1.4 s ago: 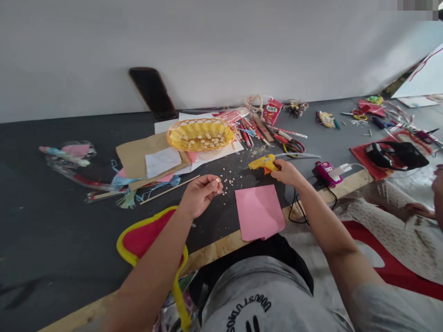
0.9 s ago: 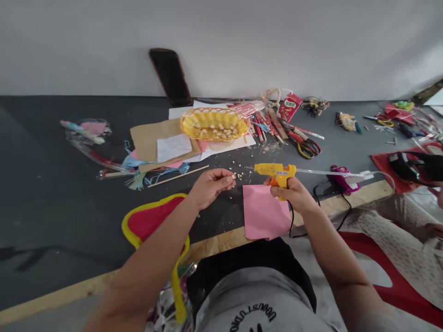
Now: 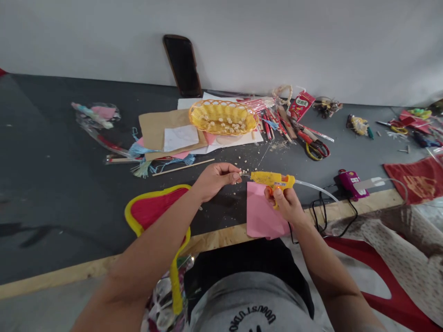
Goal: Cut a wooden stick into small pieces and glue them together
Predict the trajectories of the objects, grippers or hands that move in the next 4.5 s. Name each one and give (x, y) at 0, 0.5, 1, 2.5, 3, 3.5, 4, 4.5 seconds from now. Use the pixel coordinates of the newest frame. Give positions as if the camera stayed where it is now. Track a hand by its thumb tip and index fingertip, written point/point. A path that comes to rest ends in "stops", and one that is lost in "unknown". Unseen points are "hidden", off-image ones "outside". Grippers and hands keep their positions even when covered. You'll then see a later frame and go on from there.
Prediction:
small cluster of glued wooden pieces: (240, 173) (242, 174) (241, 174) (231, 162) (223, 154) (225, 157) (240, 174) (242, 174)
left hand: (243, 175)/(240, 175) (243, 176)/(241, 176) (243, 175)/(241, 175) (231, 161)/(230, 162) (224, 155)/(223, 156) (227, 159)/(226, 160) (241, 177)/(239, 176) (242, 176)/(240, 176)
right hand: (275, 187)/(270, 198) (274, 188)/(274, 201) (275, 189)/(275, 202) (282, 183)/(287, 182) (240, 172)/(237, 174) (236, 168)/(236, 170) (247, 174)/(243, 177) (248, 176)/(244, 177)

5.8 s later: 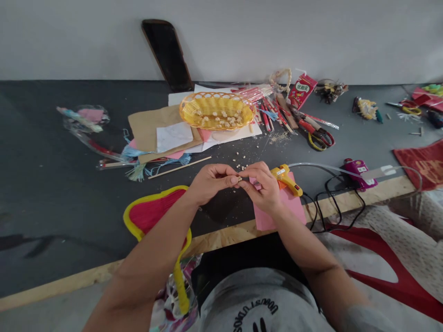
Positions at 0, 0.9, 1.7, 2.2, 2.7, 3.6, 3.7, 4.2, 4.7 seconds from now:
right hand: (240, 180)/(238, 177) (238, 186)/(237, 181) (239, 184)/(241, 180) (239, 185)/(237, 179) (239, 186)/(237, 180) (237, 188)/(236, 179) (236, 191)/(236, 178) (240, 184)/(238, 181) (243, 183)/(239, 180)

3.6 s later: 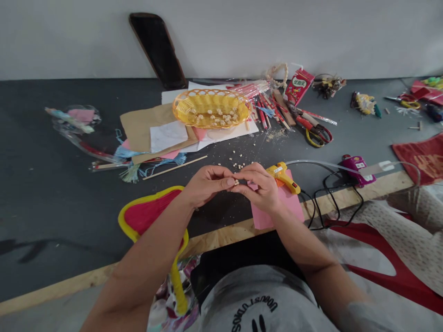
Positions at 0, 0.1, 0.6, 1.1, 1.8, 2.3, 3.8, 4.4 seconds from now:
small cluster of glued wooden pieces: (236, 182) (235, 182) (235, 181) (235, 179) (235, 179) (235, 178) (213, 159) (205, 154)
left hand: (238, 182)/(233, 185) (237, 181)/(233, 183) (238, 182)/(233, 184) (235, 178)/(235, 179) (237, 179)/(235, 178) (237, 180)/(235, 178) (214, 159)/(214, 162) (208, 155)/(206, 159)
right hand: (232, 188)/(232, 179) (232, 191)/(231, 178) (236, 184)/(233, 180) (238, 182)/(234, 180) (239, 179)/(233, 177) (239, 178)/(232, 176) (259, 173)/(259, 187) (288, 180)/(287, 171)

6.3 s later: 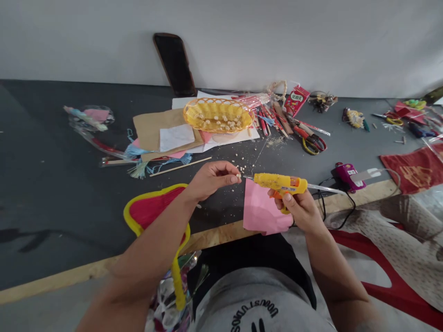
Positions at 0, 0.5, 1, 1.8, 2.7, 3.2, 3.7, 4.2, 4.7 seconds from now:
yellow hot glue gun: (282, 184) (279, 186) (279, 186) (279, 187) (279, 187) (279, 188) (279, 188) (279, 179) (279, 173)
small cluster of glued wooden pieces: (238, 176) (239, 177) (240, 178) (241, 180) (241, 181) (242, 181) (242, 180) (229, 162) (222, 155)
left hand: (241, 179)/(237, 176) (240, 177)/(239, 178) (242, 179)/(239, 178) (244, 181)/(242, 180) (244, 183)/(242, 181) (245, 183)/(242, 181) (245, 181)/(242, 180) (232, 164)/(229, 163) (223, 157)/(220, 159)
right hand: (284, 193)/(276, 190) (279, 194)/(276, 187) (278, 196)/(273, 194) (279, 196)/(273, 196) (279, 196)/(274, 202) unknown

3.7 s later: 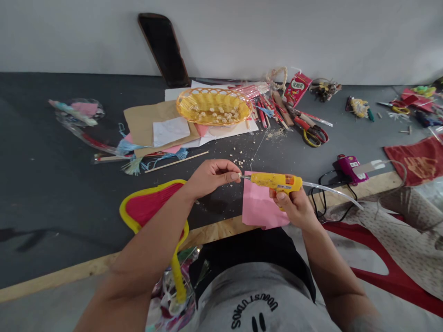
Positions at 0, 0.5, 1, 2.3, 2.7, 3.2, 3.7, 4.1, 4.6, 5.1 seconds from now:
yellow hot glue gun: (278, 183) (278, 173) (278, 167) (280, 162) stops
small cluster of glued wooden pieces: (239, 175) (226, 156) (217, 149) (235, 174) (235, 173) (236, 172) (236, 172) (237, 177) stops
left hand: (243, 176)/(240, 174) (228, 159)/(226, 157) (219, 151)/(215, 153) (236, 175)/(236, 173) (236, 174)/(235, 174) (238, 174)/(236, 175) (238, 173)/(235, 175) (238, 177)/(235, 181) (239, 177)/(235, 180) (239, 179)/(234, 184)
right hand: (278, 192)/(271, 195) (281, 176)/(282, 179) (280, 157)/(279, 155) (239, 173)/(236, 177) (239, 174)/(234, 173) (241, 172)/(235, 174) (241, 174)/(236, 172) (237, 180)/(231, 170) (235, 182)/(236, 174) (239, 181)/(233, 173)

